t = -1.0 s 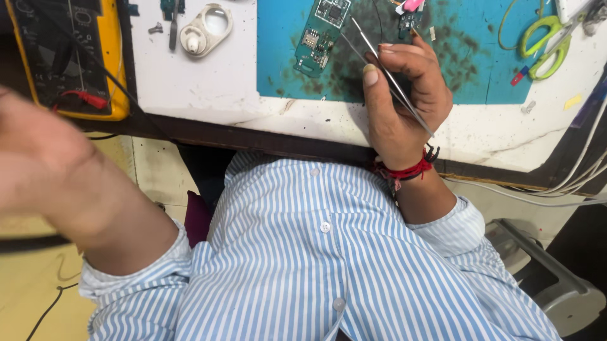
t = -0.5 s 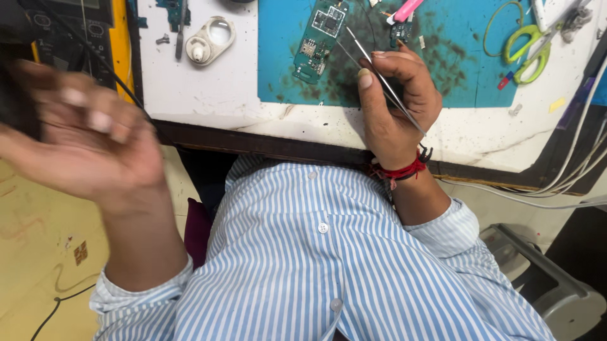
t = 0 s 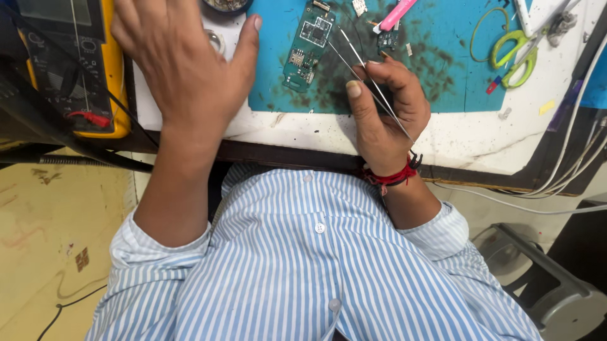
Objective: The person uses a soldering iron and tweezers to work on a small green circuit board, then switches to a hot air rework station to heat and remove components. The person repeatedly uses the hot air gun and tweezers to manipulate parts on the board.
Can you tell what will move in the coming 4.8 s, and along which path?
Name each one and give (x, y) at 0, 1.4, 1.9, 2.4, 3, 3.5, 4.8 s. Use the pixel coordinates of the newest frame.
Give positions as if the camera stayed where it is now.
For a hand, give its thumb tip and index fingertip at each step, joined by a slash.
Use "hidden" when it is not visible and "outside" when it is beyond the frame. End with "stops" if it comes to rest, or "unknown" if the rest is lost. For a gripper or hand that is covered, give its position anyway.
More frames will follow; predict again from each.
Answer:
metal tweezers: (374, 87) (357, 91) (354, 90) (353, 91) (354, 91) (360, 92) (350, 89)
round metal flux tin: (226, 3) (290, 44) (292, 46) (293, 47) (294, 46) (291, 47) (295, 52)
left hand: (248, 29)/outside (294, 78)/(270, 27) (295, 79)/(271, 29) (296, 79)/(275, 27) (299, 78)/(276, 25) (300, 76)/(272, 29) (308, 83)/(275, 32)
right hand: (354, 86)/(372, 71) (335, 88)/(345, 71) (332, 89)/(342, 70) (329, 90)/(341, 71) (332, 88)/(343, 70) (337, 91)/(348, 73) (329, 90)/(340, 70)

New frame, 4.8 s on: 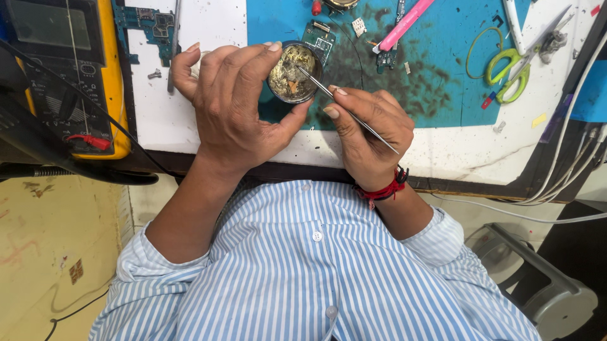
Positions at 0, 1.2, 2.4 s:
metal tweezers: (348, 109) (378, 105) (369, 106)
round metal flux tin: (294, 73) (250, 31) (243, 28)
left hand: (307, 101)/(275, 56) (266, 70)/(219, 12) (294, 104)/(290, 91)
right hand: (327, 109)/(338, 91) (360, 102)/(369, 86) (352, 97)/(357, 88)

